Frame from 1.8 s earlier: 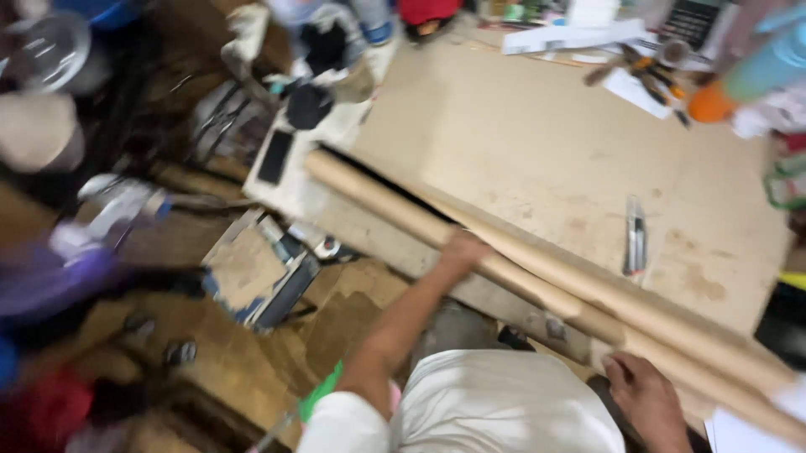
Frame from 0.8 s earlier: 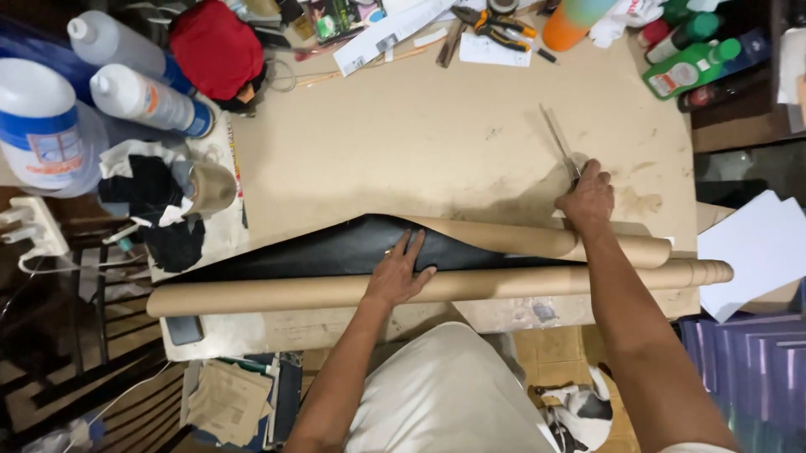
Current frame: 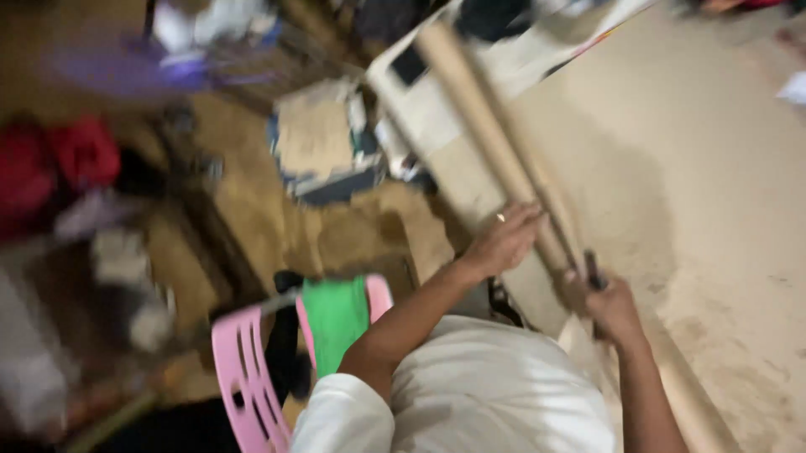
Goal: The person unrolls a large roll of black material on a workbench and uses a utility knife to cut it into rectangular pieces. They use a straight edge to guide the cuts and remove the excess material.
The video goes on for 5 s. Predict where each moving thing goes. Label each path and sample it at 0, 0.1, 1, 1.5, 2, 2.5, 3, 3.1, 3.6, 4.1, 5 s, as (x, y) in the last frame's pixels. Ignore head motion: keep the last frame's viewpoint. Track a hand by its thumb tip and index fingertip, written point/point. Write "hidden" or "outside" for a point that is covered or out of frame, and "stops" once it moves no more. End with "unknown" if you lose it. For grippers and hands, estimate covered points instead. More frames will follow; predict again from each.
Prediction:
roll of black material with brown paper backing: (557, 258) (560, 270) (516, 135) (518, 120) (605, 230) (675, 271) (640, 272) (645, 273) (645, 273) (645, 273) (606, 307)
utility knife: (593, 274) (597, 281) (613, 259) (612, 254) (679, 311) (730, 343) (755, 436) (758, 441) outside outside outside
rectangular cardboard panel: hidden hidden hidden hidden (344, 216) (589, 287) (687, 341) (692, 343) (716, 376) (727, 379) (706, 404)
thin cardboard strip: (589, 249) (566, 238) (610, 229) (607, 221) (670, 267) (734, 296) (788, 398) (798, 410) outside outside outside
thin cardboard strip: hidden (581, 234) (622, 228) (620, 222) (682, 262) (748, 304) (796, 406) outside outside outside (769, 357)
left hand: (531, 241)/(541, 222) (490, 247)/(496, 228) (416, 169)/(419, 161) (399, 128)/(402, 132) (299, 215)/(306, 226) (602, 261)/(588, 231) (710, 305)/(691, 267) (706, 308)/(689, 276) (685, 332)/(676, 320) (690, 326)/(694, 324) (550, 273)/(581, 258)
right hand: (574, 282)/(587, 290) (575, 277)/(588, 268) (590, 247)/(600, 250) (590, 241)/(612, 242) (668, 309)/(678, 305) (723, 343)/(737, 331) (751, 423)/(745, 428) (756, 427)/(746, 433) outside outside outside

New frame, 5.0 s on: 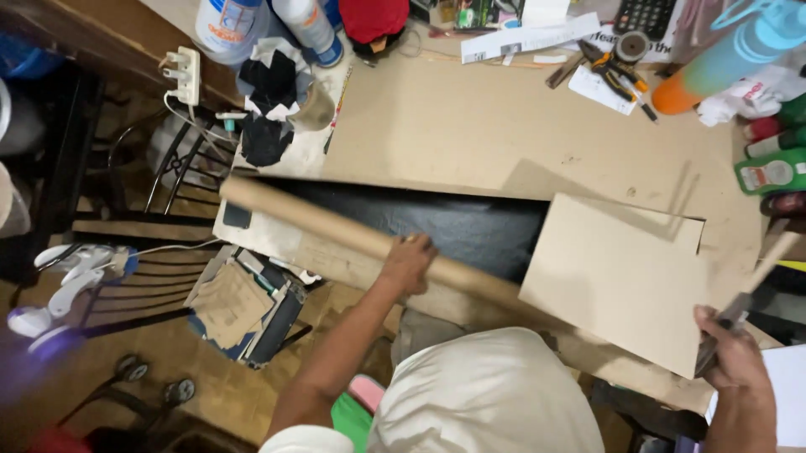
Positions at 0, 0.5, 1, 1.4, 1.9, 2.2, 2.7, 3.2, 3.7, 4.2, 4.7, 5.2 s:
roll of black material with brown paper backing: (472, 277) (429, 307) (430, 292) (432, 310) (458, 294) (466, 291) (458, 320) (460, 318) (480, 286) (468, 308) stops
utility knife: (720, 333) (532, 276) (534, 258) (552, 370) (570, 334) (589, 328) (559, 362) (561, 362) (584, 328) (584, 355) stops
rectangular cardboard panel: (617, 283) (453, 252) (462, 182) stops
thin cardboard strip: (762, 271) (532, 226) (527, 215) (534, 326) (541, 301) (560, 288) (540, 331) (539, 329) (562, 293) (560, 320) stops
thin cardboard strip: (606, 222) (540, 223) hidden hidden hidden hidden hidden hidden hidden hidden hidden hidden
left hand: (423, 283)/(434, 256) (361, 284)/(365, 261) (344, 280)/(356, 248) (357, 295)/(368, 276) (367, 280)/(377, 257) (362, 273)/(370, 251) (364, 298)/(377, 280) (378, 296)/(384, 288) (401, 259)/(403, 254) (384, 294)/(393, 270) (382, 296)/(390, 270) (386, 301)/(392, 271)
right hand: (699, 307)/(713, 306) (519, 251)/(523, 258) (526, 254)/(534, 253) (533, 382)/(561, 358) (571, 352)/(582, 321) (589, 344)/(603, 315) (559, 381)/(570, 351) (562, 375)/(575, 351) (582, 345)/(597, 318) (572, 365)/(589, 343) stops

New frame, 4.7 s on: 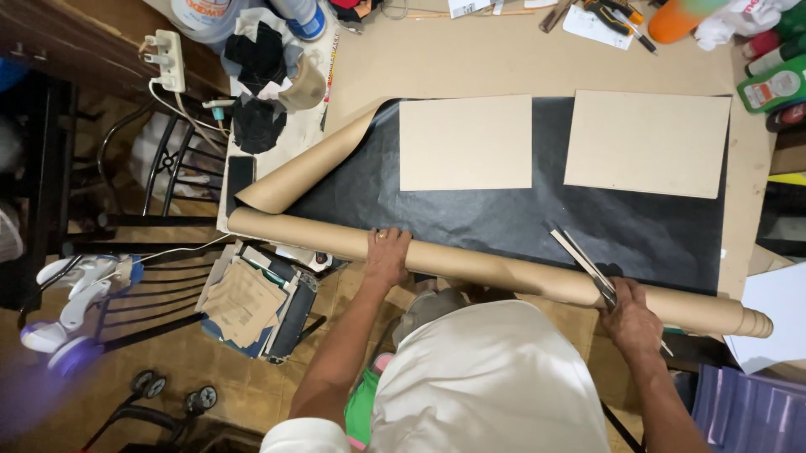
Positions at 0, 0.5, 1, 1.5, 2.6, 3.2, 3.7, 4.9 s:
roll of black material with brown paper backing: (485, 267) (489, 266) (499, 258) (511, 259) (500, 242) (500, 242) (463, 255) (476, 271)
utility knife: (607, 293) (607, 295) (674, 288) (723, 238) (709, 232) (735, 262) (630, 320) (734, 329)
rectangular cardboard panel: (647, 143) (647, 143) (647, 143) (647, 143) (648, 148) (658, 177) (578, 221) (630, 260)
thin cardboard strip: (581, 259) (581, 260) (653, 243) (734, 187) (733, 180) outside (681, 283) hidden
thin cardboard strip: hidden hidden (666, 243) (746, 186) (744, 176) outside hidden hidden
left hand: (400, 269)/(405, 241) (407, 273)/(408, 242) (475, 280)/(486, 243) (540, 239)/(526, 212) (595, 208)/(568, 186) (499, 204)/(497, 186) (427, 243)/(422, 227) (440, 291)/(453, 257)
right hand: (598, 307)/(612, 281) (599, 309)/(610, 279) (650, 289)/(667, 275) (708, 224)/(711, 221) (701, 215)/(705, 210) (737, 229)/(749, 223) (639, 288)/(654, 286) (715, 312)/(725, 328)

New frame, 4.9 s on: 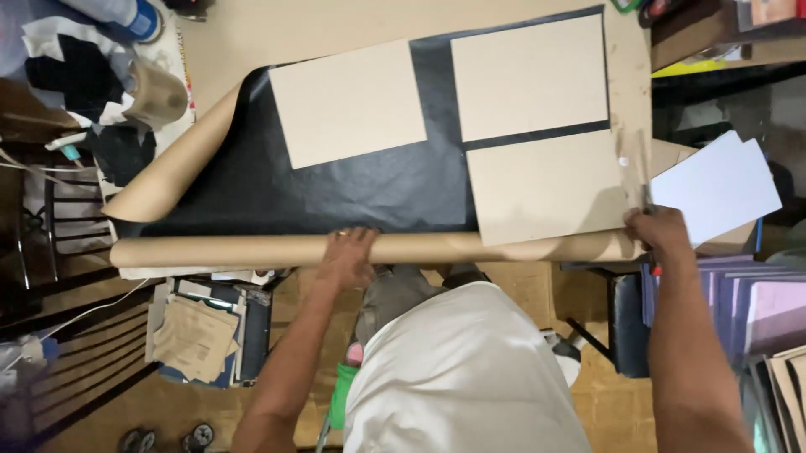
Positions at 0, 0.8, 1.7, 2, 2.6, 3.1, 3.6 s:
roll of black material with brown paper backing: (397, 243) (417, 238) (425, 236) (431, 235) (457, 226) stops
utility knife: (650, 226) (650, 187) (634, 176) (632, 166) (606, 229) (600, 242) (635, 214)
rectangular cardboard panel: (548, 186) (549, 147) (537, 146) (533, 137) stops
thin cardboard strip: hidden hidden (631, 126) (627, 113) (578, 143) (530, 174) (526, 171)
thin cardboard strip: hidden hidden hidden (639, 112) (622, 139) (604, 166) (695, 124)
left hand: (373, 271)/(375, 233) (413, 245)/(415, 231) (413, 265)/(408, 227) (471, 242)/(460, 210) (540, 206)/(524, 190) (528, 161)/(524, 160) (523, 165)/(513, 169)
right hand: (631, 216)/(644, 227) (635, 169)/(644, 172) (620, 179)/(628, 179) (617, 167)/(620, 173) (593, 198)/(580, 194) (580, 211)/(574, 215) (628, 177)/(618, 185)

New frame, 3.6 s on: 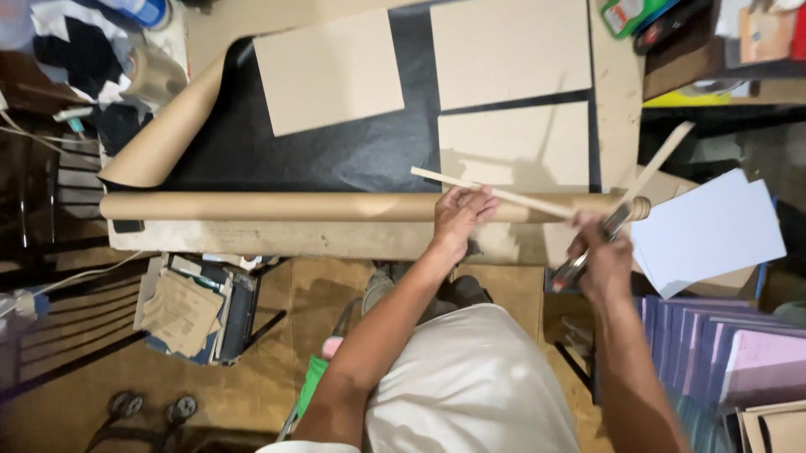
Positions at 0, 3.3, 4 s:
roll of black material with brown paper backing: (371, 199) (396, 185) (384, 195)
utility knife: (589, 249) hidden (617, 239)
thin cardboard strip: (494, 193) hidden (621, 189)
thin cardboard strip: (655, 166) hidden (639, 196)
small roll of tape: hidden outside (334, 164)
left hand: (490, 187)/(482, 190) (408, 4)/outside (229, 133)/(202, 92)
right hand: (586, 211)/(576, 218) (567, 246)/(556, 276) (607, 222)/(606, 231)

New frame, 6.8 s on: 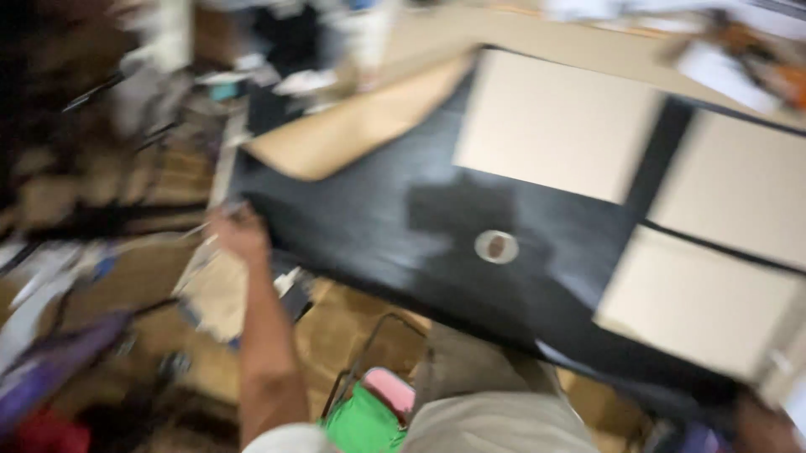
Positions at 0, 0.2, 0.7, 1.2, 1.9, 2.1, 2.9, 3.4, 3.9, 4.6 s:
roll of black material with brown paper backing: (529, 239) (485, 216) (514, 241) stops
utility knife: hidden hidden (801, 355) (805, 310) (801, 316) (799, 323) (788, 338) (802, 351) outside outside
thin cardboard strip: hidden hidden (727, 252) (711, 250) (709, 251) (712, 247) stops
left hand: (242, 202)/(222, 205) (304, 209)/(294, 206) (635, 244)/(641, 218) (633, 227)/(636, 205) (629, 228)/(640, 205) (627, 243)/(640, 226) (626, 285)/(617, 261) (618, 285)/(613, 262) (610, 302)/(609, 288) (618, 246)/(633, 220)
right hand: (737, 407)/(731, 375) (750, 389)/(746, 402) outside outside outside (803, 299)/outside (776, 319)/(770, 321) (795, 320)/(788, 318) (782, 358)/(786, 367) outside

